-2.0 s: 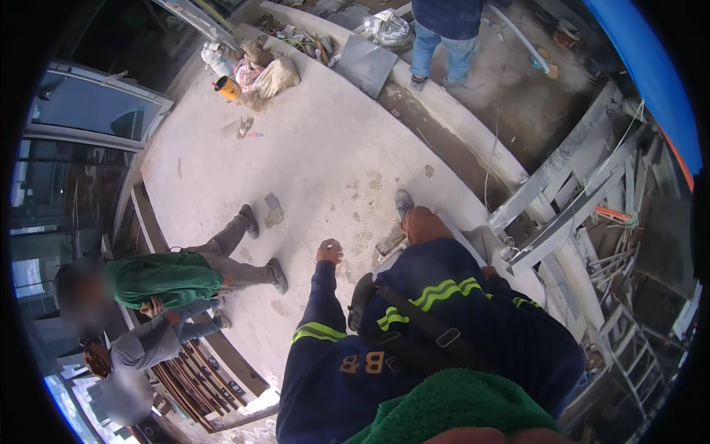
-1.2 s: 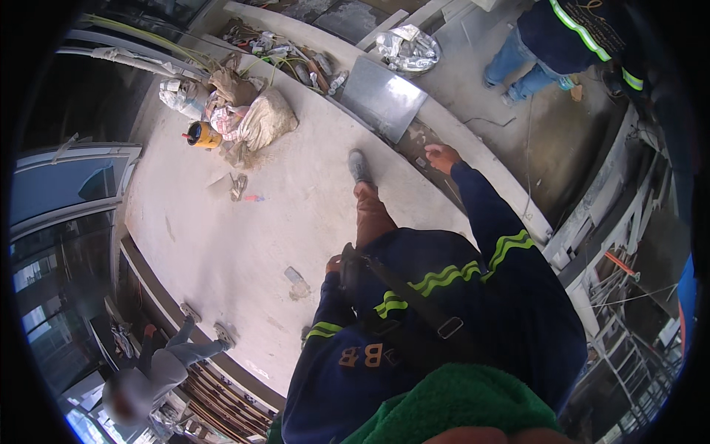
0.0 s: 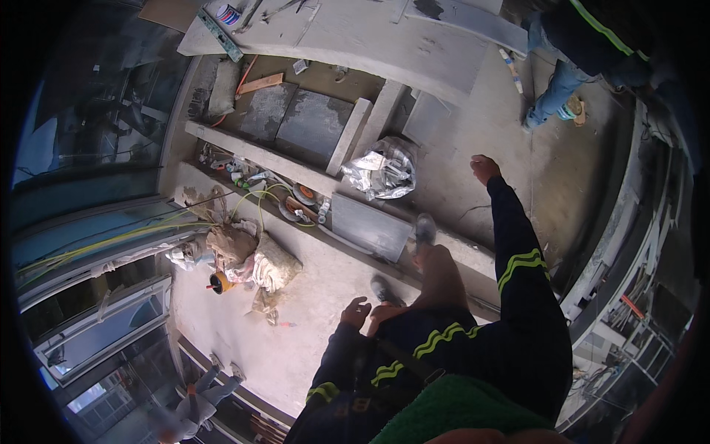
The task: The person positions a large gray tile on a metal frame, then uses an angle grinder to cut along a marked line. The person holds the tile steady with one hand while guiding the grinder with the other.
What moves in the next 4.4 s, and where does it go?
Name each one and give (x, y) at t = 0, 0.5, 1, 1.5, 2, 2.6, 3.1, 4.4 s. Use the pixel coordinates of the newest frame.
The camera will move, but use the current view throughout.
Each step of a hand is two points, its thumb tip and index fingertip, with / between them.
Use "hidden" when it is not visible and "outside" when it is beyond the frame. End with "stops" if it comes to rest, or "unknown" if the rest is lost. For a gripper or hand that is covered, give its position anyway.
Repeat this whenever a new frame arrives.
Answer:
narrow gray tile offcut with a dark patch: (468, 21) (468, 21) (469, 20) (481, 30) (481, 24) (480, 27) (477, 108) (440, 425)
left hand: (369, 305)/(363, 299) (352, 307)/(354, 306) (441, 296)/(434, 299) (482, 288)/(476, 290) (473, 262)/(466, 265) (493, 263)/(488, 267) (493, 249)/(485, 252) (462, 395)/(459, 369)
right hand: (470, 163)/(471, 160) (529, 109)/(527, 113) (514, 41)/(510, 41) (508, 65)/(504, 63) (514, 48)/(508, 47) (517, 49)/(508, 48) (531, 87)/(515, 91) (430, 411)/(430, 405)

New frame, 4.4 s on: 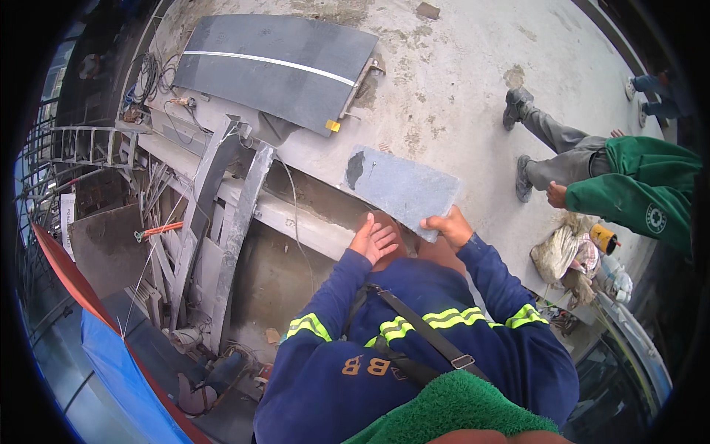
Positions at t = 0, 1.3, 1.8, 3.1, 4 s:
narrow gray tile offcut with a dark patch: (402, 190) (375, 109) (401, 92) (387, 106) (377, 103)
large gray tile with a white tape line: (273, 67) (273, 67) (273, 67) (343, 82) (340, 70)
left hand: (370, 214)/(379, 226) (375, 98)/(378, 108) (400, 85)/(401, 92) (387, 91)/(387, 99) (378, 83)/(383, 89)
right hand: (425, 221)/(422, 205) (380, 32)/(390, 45) (224, 44)/(212, 35) (381, 33)/(380, 47) (378, 23)/(378, 34)

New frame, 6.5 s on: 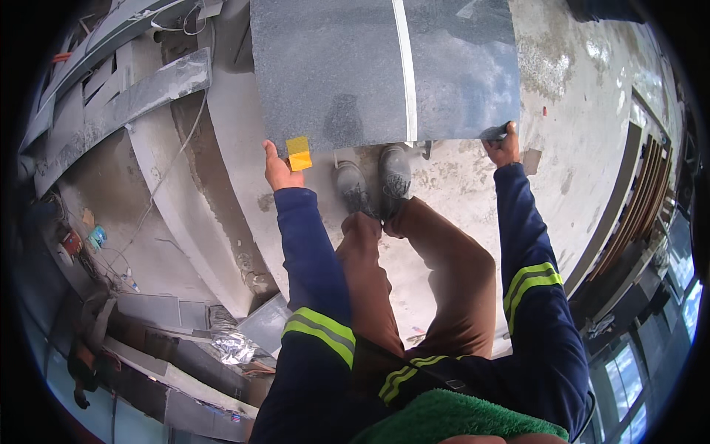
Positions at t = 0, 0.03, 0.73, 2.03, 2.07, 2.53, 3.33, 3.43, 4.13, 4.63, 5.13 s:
large gray tile with a white tape line: (388, 67) (385, 64) (377, 75) (371, 39) (372, 36) hidden hidden hidden hidden hidden hidden
left hand: (262, 140)/(274, 145) (262, 139)/(273, 145) (266, 131)/(270, 144) (267, 135)/(272, 149) (269, 136)/(273, 148) (342, 239)/(333, 232) (406, 294)/(395, 288) (420, 286)/(408, 283) (597, 100)/(575, 86) (550, 35)/(527, 25) unknown
right hand: (513, 122)/(498, 121) (510, 120)/(496, 120) (489, 115)/(476, 121) (479, 119)/(467, 124) (476, 120)/(465, 126) (460, 220)/(457, 221) (574, 252)/(572, 259) (576, 256)/(574, 264) (608, 231)/(603, 233) (610, 137)/(608, 139) unknown

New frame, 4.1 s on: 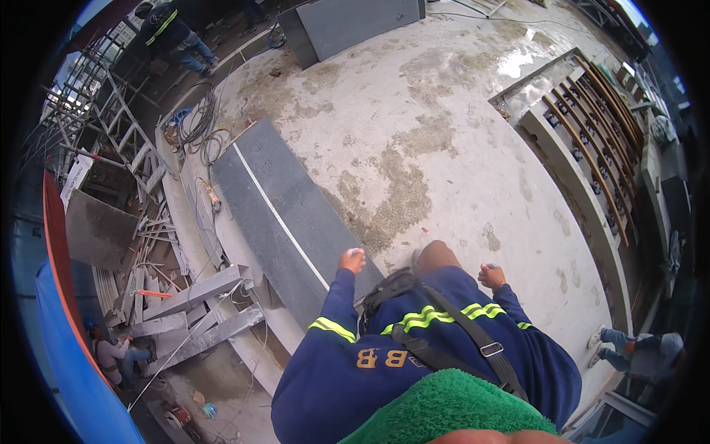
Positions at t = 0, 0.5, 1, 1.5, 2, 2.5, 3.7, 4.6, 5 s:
left hand: (363, 250)/(360, 250) (335, 247)/(331, 249) (292, 167)/(293, 173) (263, 99)/(262, 106) (266, 129)/(269, 136) (228, 113)/(229, 117) (207, 106)/(210, 110) (230, 73)/(235, 75) (236, 72)/(241, 75)
right hand: (480, 265)/(480, 269) (447, 210)/(450, 210) (355, 76)/(358, 81) (393, 153)/(398, 156) (300, 29)/(303, 30) (277, 49)/(281, 50) (235, 57)/(236, 58) (163, 121)/(164, 128) (161, 125)/(163, 134)

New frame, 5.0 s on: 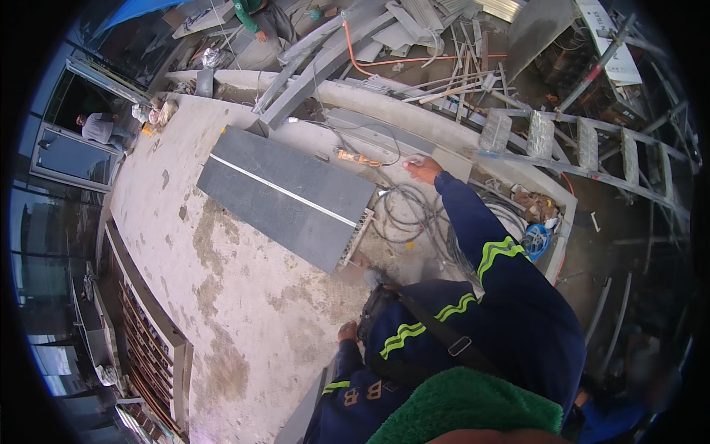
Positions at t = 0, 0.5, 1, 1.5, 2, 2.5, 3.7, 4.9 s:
left hand: (355, 319)/(352, 318) (335, 305)/(337, 306) (333, 290)/(333, 290) (346, 302)/(347, 304) (343, 297)/(345, 301) (354, 296)/(354, 298) (403, 334)/(402, 338) (365, 315)/(366, 316)
right hand: (403, 166)/(409, 161) (441, 210)/(446, 218) (411, 71)/(424, 61) (384, 34)/(398, 14) (391, 22)/(406, 3) outside (445, 235)/(450, 233) (447, 230)/(448, 230)

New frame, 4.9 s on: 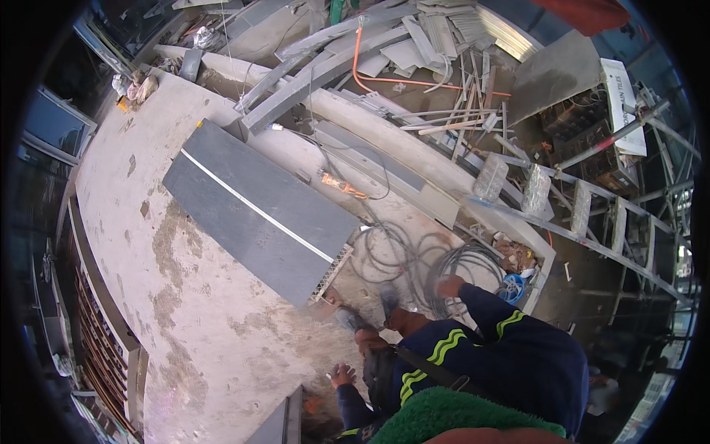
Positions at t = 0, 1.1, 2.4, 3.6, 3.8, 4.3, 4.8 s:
left hand: (341, 364)/(341, 364) (336, 346)/(337, 346) (337, 342)/(335, 341) (136, 324)/(118, 330) (141, 331)/(124, 336) (140, 350)/(128, 352) (123, 357)/(116, 360)
right hand: (436, 287)/(435, 285) (441, 278)/(443, 283) (433, 275)/(435, 276) (437, 283)/(437, 285) (436, 290)/(437, 291) (390, 273)/(388, 273) (315, 285)/(316, 286)

